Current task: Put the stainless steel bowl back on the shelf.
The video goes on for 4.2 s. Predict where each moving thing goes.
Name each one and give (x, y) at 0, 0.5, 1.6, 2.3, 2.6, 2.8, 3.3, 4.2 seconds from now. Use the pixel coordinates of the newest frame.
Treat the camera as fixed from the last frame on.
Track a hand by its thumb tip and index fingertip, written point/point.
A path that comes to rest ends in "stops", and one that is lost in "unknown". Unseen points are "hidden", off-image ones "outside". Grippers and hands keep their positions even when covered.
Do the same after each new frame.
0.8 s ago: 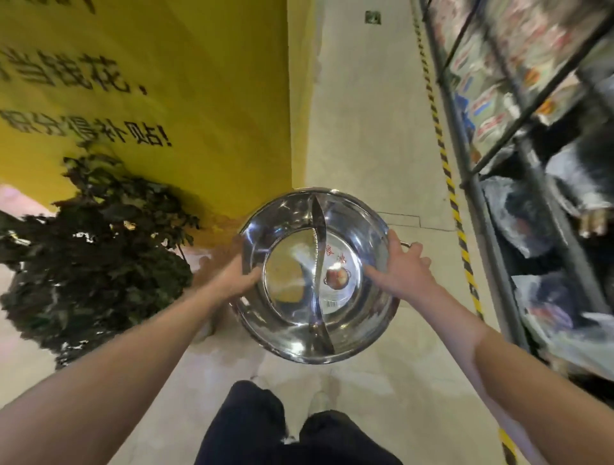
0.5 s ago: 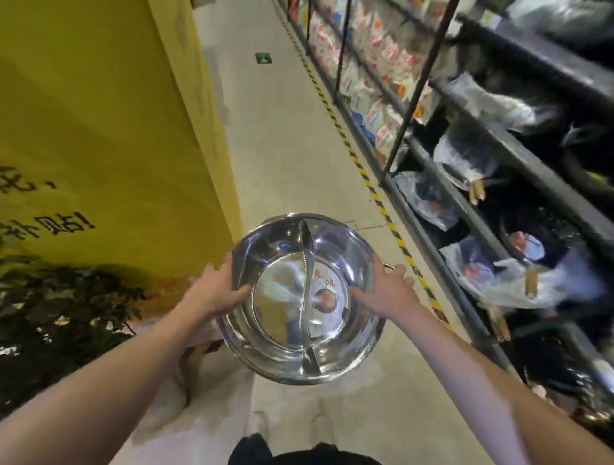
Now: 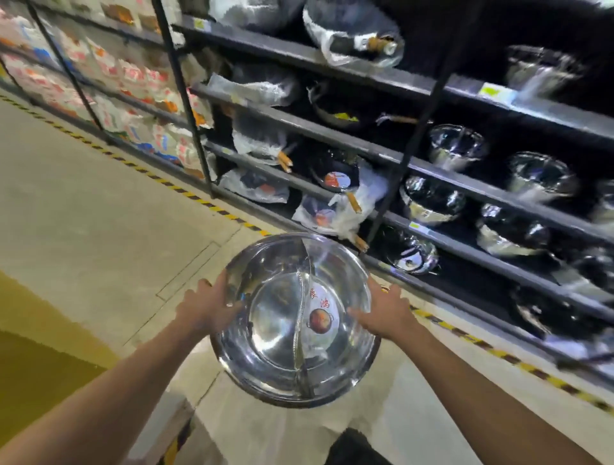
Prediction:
divided stainless steel bowl: (296, 319) (439, 319) (524, 322) (474, 318) (465, 302) (468, 296) (469, 291) (466, 281)
left hand: (257, 296)/(232, 266) (424, 275)/(410, 248) (515, 282)/(499, 262) (459, 297)/(452, 287) (451, 288)/(444, 277) (456, 283)/(448, 274) (457, 308)/(457, 298) (452, 288)/(447, 281)
right hand: (347, 308)/(366, 275) (516, 326)/(541, 318) (596, 332)/(605, 330) (516, 329)/(525, 326) (503, 315)/(511, 309) (505, 311)/(511, 306) (487, 319)/(490, 312) (490, 313)/(486, 309)

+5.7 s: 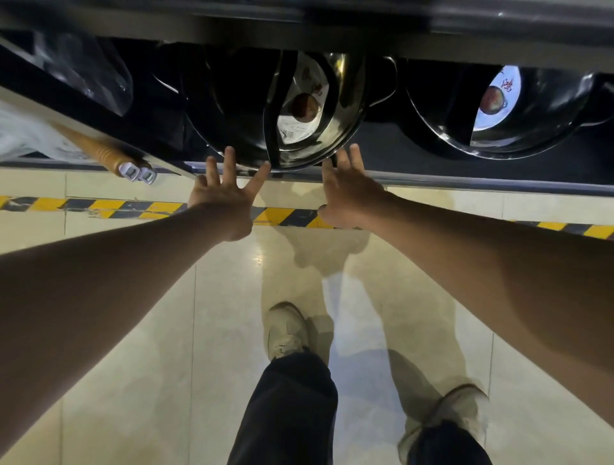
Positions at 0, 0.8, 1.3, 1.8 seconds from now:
left hand: (236, 212)/(265, 157) (298, 208)/(295, 170) (419, 181)/(432, 133) (439, 193)/(457, 147)
right hand: (321, 209)/(331, 157) (390, 202)/(384, 169) (507, 210)/(512, 149) (531, 219)/(542, 161)

